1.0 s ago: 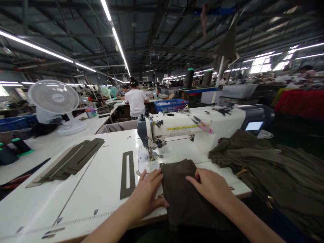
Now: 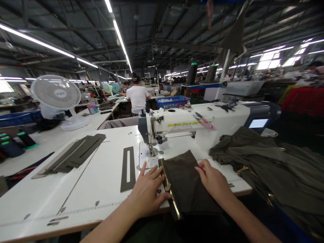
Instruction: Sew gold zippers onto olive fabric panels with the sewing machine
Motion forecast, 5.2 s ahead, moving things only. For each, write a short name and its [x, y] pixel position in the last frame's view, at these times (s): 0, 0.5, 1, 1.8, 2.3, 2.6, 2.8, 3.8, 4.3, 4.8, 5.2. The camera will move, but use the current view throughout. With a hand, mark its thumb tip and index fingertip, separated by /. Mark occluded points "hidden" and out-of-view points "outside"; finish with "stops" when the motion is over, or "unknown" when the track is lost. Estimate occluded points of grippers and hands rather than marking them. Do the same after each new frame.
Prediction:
olive fabric panel with gold zipper: [186, 184] [187, 184] [182, 179] [186, 181] [182, 178] [180, 176] [179, 175] [178, 175] [179, 177] [181, 172] [180, 178]
slotted olive fabric strip: [128, 168] [128, 168] [128, 168] [128, 168] [128, 168] [133, 180] [134, 190] [147, 179] [156, 186] [152, 177] [153, 189]
left hand: [172, 196]/[169, 175] [175, 203]/[166, 163] [175, 204]/[166, 163] [161, 189]/[173, 183] [165, 192]/[166, 182] [137, 207]/[135, 173] [131, 230]/[136, 182] [136, 170]/[144, 163] [149, 166]/[156, 162] [150, 167]/[156, 162] [149, 168]/[157, 165]
right hand: [199, 166]/[199, 167] [187, 151]/[189, 154] [181, 187]/[181, 167] [171, 171]/[164, 161] [169, 171]/[162, 161] [162, 173]/[158, 159] [163, 172]/[160, 158] [165, 180]/[158, 161] [164, 174]/[156, 162] [160, 186]/[158, 186] [164, 172]/[156, 162]

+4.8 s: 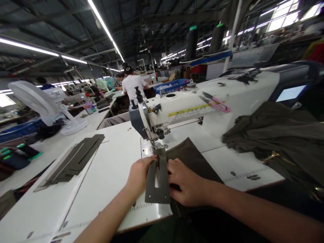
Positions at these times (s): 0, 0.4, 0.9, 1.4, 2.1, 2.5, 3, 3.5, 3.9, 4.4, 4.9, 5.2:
olive fabric panel with gold zipper: [190, 170] [190, 176] [189, 173] [190, 169] [190, 167] [190, 167] [190, 173] [183, 165] [181, 159] [181, 160] [180, 160] [180, 162]
slotted olive fabric strip: [158, 175] [160, 189] [165, 183] [159, 179] [156, 173] [156, 172] [165, 183] [164, 174] [163, 170] stops
left hand: [153, 167]/[160, 161] [153, 169]/[161, 163] [154, 166]/[162, 161] [153, 167]/[160, 158] [157, 165]/[161, 156] [156, 166]/[162, 158] [154, 169]/[162, 160] [154, 161]/[159, 155] [155, 159]/[159, 153] [155, 159]/[159, 154] [154, 159]/[158, 154] [154, 156]/[158, 153]
right hand: [167, 190]/[165, 190] [170, 171]/[160, 160] [167, 168]/[158, 156] [167, 166]/[161, 158] [164, 162]/[158, 152] [165, 161]/[158, 152] [170, 171]/[158, 159] [166, 164]/[155, 153] [165, 163]/[155, 154] [165, 163]/[155, 153] stops

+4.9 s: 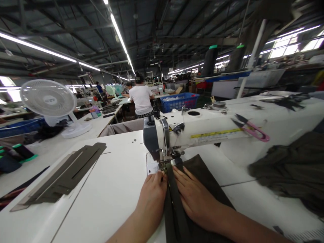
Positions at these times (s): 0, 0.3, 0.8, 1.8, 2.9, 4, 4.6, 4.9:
olive fabric panel with gold zipper: [199, 194] [198, 197] [200, 190] [197, 187] [191, 172] [191, 169] stops
slotted olive fabric strip: [173, 202] [173, 206] [171, 196] [171, 185] [166, 169] [168, 169] stops
left hand: [163, 186]/[169, 179] [164, 182]/[170, 179] [162, 188]/[169, 180] [164, 195]/[170, 187] [160, 183]/[164, 182] [168, 193]/[171, 194] stops
right hand: [178, 193]/[165, 177] [177, 192]/[165, 175] [177, 228]/[169, 204] [182, 222]/[172, 220] [171, 186]/[167, 176] [174, 168]/[174, 166] [173, 166]/[173, 166] [175, 164]/[175, 161]

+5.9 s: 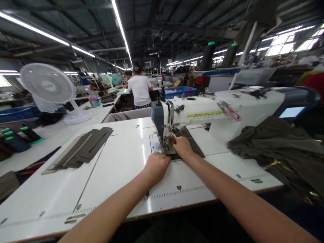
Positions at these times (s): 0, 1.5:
left hand: [168, 162]/[169, 163] [166, 152]/[168, 152]

